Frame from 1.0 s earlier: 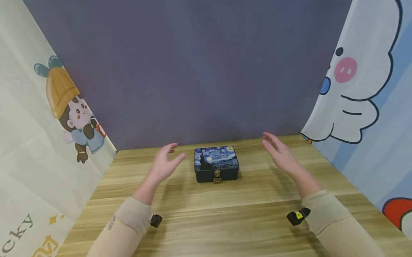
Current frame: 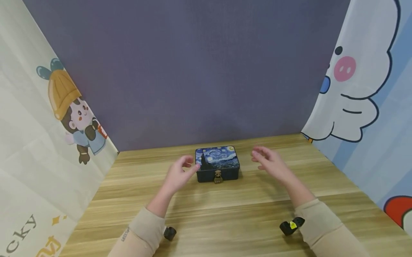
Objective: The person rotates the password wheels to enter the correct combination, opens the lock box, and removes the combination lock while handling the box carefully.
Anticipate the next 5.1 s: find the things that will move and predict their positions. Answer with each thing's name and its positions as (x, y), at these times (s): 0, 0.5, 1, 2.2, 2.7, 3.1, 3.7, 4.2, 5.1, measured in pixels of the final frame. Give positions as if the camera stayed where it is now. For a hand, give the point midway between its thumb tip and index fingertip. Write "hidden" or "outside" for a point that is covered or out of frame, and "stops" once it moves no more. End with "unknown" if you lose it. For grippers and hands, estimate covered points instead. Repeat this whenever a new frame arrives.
left hand: (198, 163) (201, 169) (206, 173) (214, 182) (214, 183) (215, 184) (218, 185) (219, 186) (218, 182)
right hand: (255, 151) (248, 160) (240, 165) (228, 183) (226, 184) (225, 184) (225, 185) (227, 184) (228, 179)

